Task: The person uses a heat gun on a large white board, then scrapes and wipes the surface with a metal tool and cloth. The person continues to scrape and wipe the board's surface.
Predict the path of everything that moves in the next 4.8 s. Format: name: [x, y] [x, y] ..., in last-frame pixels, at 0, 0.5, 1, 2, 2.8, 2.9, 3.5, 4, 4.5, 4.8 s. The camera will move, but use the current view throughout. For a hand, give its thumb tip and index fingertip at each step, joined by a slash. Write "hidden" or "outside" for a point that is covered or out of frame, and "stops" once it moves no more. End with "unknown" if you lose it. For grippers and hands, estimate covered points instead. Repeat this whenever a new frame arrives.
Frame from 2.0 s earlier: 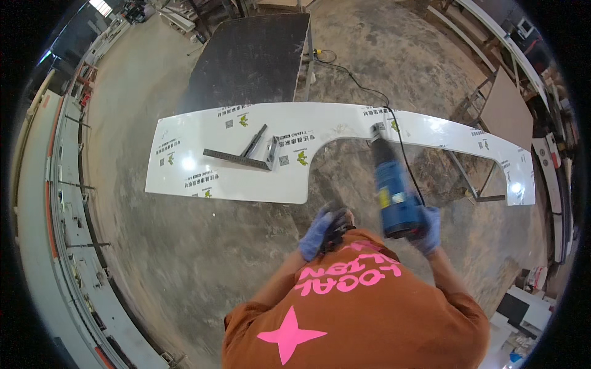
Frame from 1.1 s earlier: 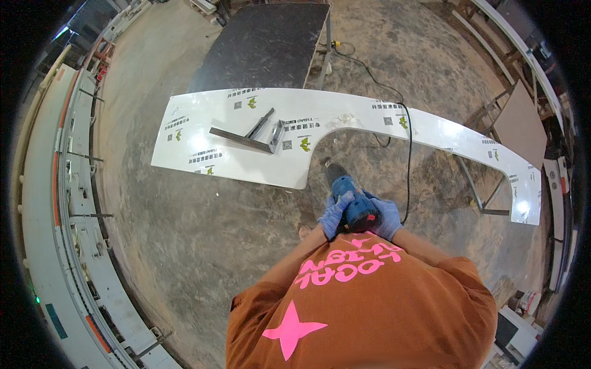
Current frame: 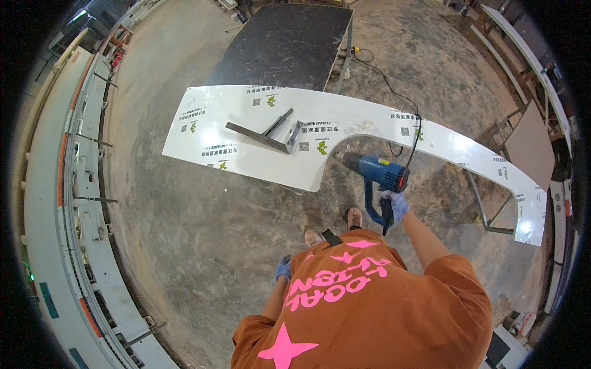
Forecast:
blue heat gun: [380, 173] [387, 164] [377, 181] [388, 165] [384, 174] [389, 165] [386, 184] [313, 227] [253, 212] [217, 198]
left hand: [292, 257]/[289, 254] [290, 262]/[287, 258] [291, 262]/[288, 258] [307, 283]/[304, 283] [306, 280]/[302, 279] [304, 279]/[301, 278] [300, 273]/[297, 273] [298, 281]/[296, 281] [270, 306]/[271, 305] [253, 290]/[254, 290]
right hand: [382, 194]/[379, 188] [387, 181]/[384, 180] [385, 197]/[379, 195] [396, 182]/[391, 180] [393, 191]/[388, 189] [394, 183]/[388, 181] [392, 211]/[388, 208] [328, 245]/[329, 228] [273, 220]/[268, 213] [232, 205]/[231, 199]

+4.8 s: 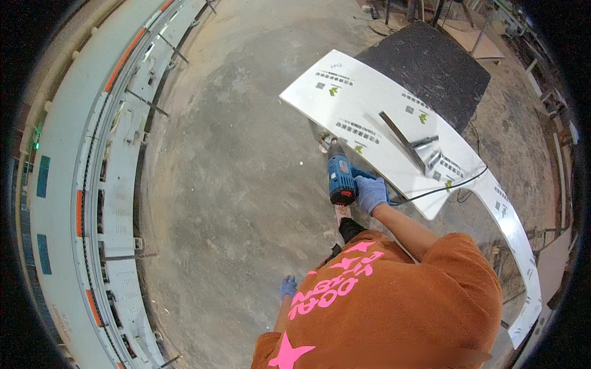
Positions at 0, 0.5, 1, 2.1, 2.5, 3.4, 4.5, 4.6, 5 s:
blue heat gun: [342, 177] [335, 170] [391, 245] [300, 152] [276, 130] [330, 186] [411, 255] [402, 247] [342, 188]
left hand: [293, 276]/[292, 275] [288, 190]/[291, 196] [349, 143]/[353, 150] [250, 223]/[249, 223] [256, 229]/[257, 229] [266, 206]/[266, 207] [300, 237]/[297, 235] [300, 236]/[297, 234] [274, 222]/[272, 222]
right hand: [355, 192]/[357, 186] [350, 189]/[350, 180] [397, 268]/[400, 255] [314, 164]/[315, 159] [289, 139]/[291, 136] [342, 203]/[342, 195] [416, 273]/[418, 265] [407, 263]/[409, 254] [355, 201]/[355, 194]

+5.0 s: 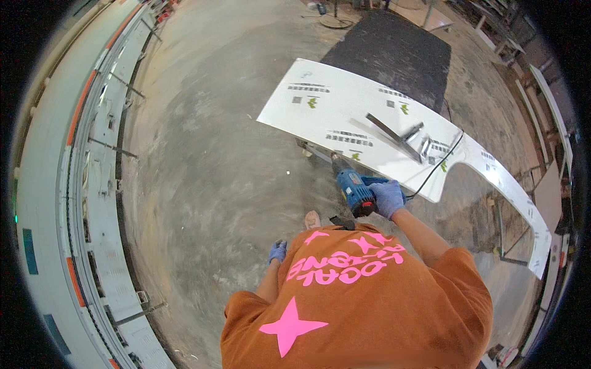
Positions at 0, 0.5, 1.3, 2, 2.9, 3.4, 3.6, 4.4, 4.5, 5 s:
blue heat gun: [355, 190] [281, 154] [348, 189] [429, 236] [456, 208] [446, 143] [441, 131] [426, 65] [418, 67] [417, 66]
left hand: [286, 240]/[283, 240] [261, 257]/[259, 258] [263, 227]/[261, 225] [309, 227]/[306, 225] [335, 200]/[330, 197] [449, 134]/[449, 149] [448, 126]/[446, 134] [430, 63]/[425, 65] [420, 62]/[416, 66] [399, 84]/[397, 79]
right hand: [371, 199]/[368, 192] [298, 155]/[296, 154] [363, 203]/[360, 194] [440, 250]/[439, 239] [460, 221]/[460, 214] [456, 169]/[460, 164] [452, 157]/[456, 151] [447, 174]/[453, 169] [441, 178]/[447, 174] [427, 168]/[431, 162]

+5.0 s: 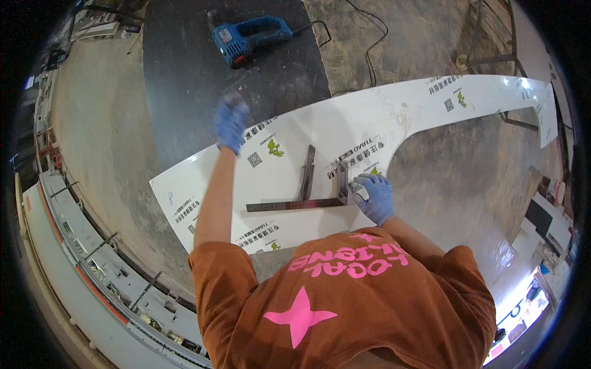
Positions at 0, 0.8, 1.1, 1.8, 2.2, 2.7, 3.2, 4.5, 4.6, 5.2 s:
metal try square: [314, 204] [289, 185] [284, 180] stops
metal utility knife: [307, 173] [327, 164] [422, 197] [374, 205] [376, 204] [381, 206] [382, 218] [374, 223] [375, 223] [374, 172]
left hand: [243, 107]/[235, 98] [267, 196]/[264, 183] [317, 195]/[320, 178] [347, 177]/[352, 156] [349, 178]/[354, 157] [352, 177]/[356, 157] [349, 176]/[355, 154] [350, 178]/[356, 157] stops
right hand: [355, 196]/[357, 181] [338, 173]/[333, 161] [423, 183]/[417, 182] [374, 190]/[365, 195] [374, 191]/[368, 197] [382, 197]/[374, 200] [389, 206]/[380, 201] [379, 210]/[370, 202] [380, 210]/[370, 202] [375, 156]/[363, 158]

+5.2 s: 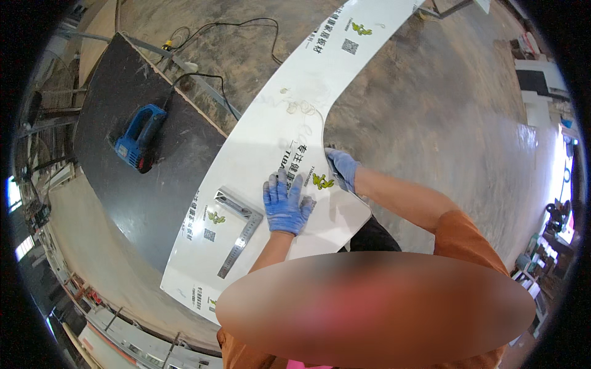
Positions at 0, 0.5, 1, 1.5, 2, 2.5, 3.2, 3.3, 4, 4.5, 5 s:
metal try square: [244, 238] [244, 238] [244, 238] [260, 238] [375, 177] [350, 119] [329, 130] [328, 128] [312, 138] [307, 152] [308, 174]
metal utility knife: [332, 169] [349, 182] [206, 162] [173, 181] stops
left hand: [309, 200]/[300, 176] [315, 200]/[304, 175] [319, 195]/[309, 175] [325, 236]/[321, 221] [300, 183]/[290, 161] [312, 113]/[306, 104] [302, 112]/[306, 100] [306, 116]/[313, 106] [301, 126]/[304, 120] [296, 144]/[295, 136] [298, 163]/[294, 157]
right hand: [321, 154]/[312, 164] [333, 158]/[327, 166] [213, 173]/[211, 161] [255, 205]/[238, 183] [418, 139]/[411, 138] [400, 113]/[394, 115] [356, 114]/[353, 116] [356, 116]/[354, 117] [333, 121]/[332, 123] [335, 132]/[333, 133] [327, 152]/[327, 154]

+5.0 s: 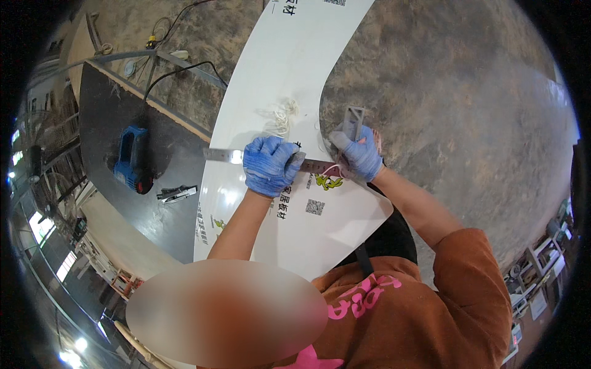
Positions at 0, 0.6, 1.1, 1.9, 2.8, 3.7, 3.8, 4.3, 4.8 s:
metal try square: [314, 167] [336, 180] [365, 191] [352, 186] [374, 192] [403, 180] [397, 183] [384, 196] [370, 196]
left hand: [300, 155]/[293, 150] [317, 179]/[310, 175] [330, 190]/[328, 186] [321, 184]/[319, 186] [338, 191]/[336, 190] [357, 219]/[358, 214] [370, 252]/[372, 251] [345, 192]/[347, 185] [344, 181]/[350, 175]
right hand: [332, 139]/[334, 139] [355, 149]/[358, 151] [388, 157]/[390, 156] [368, 156]/[369, 151] [396, 168]/[396, 161] [439, 178]/[436, 181] [435, 178]/[433, 183] [409, 176]/[408, 166] [400, 181]/[398, 181]

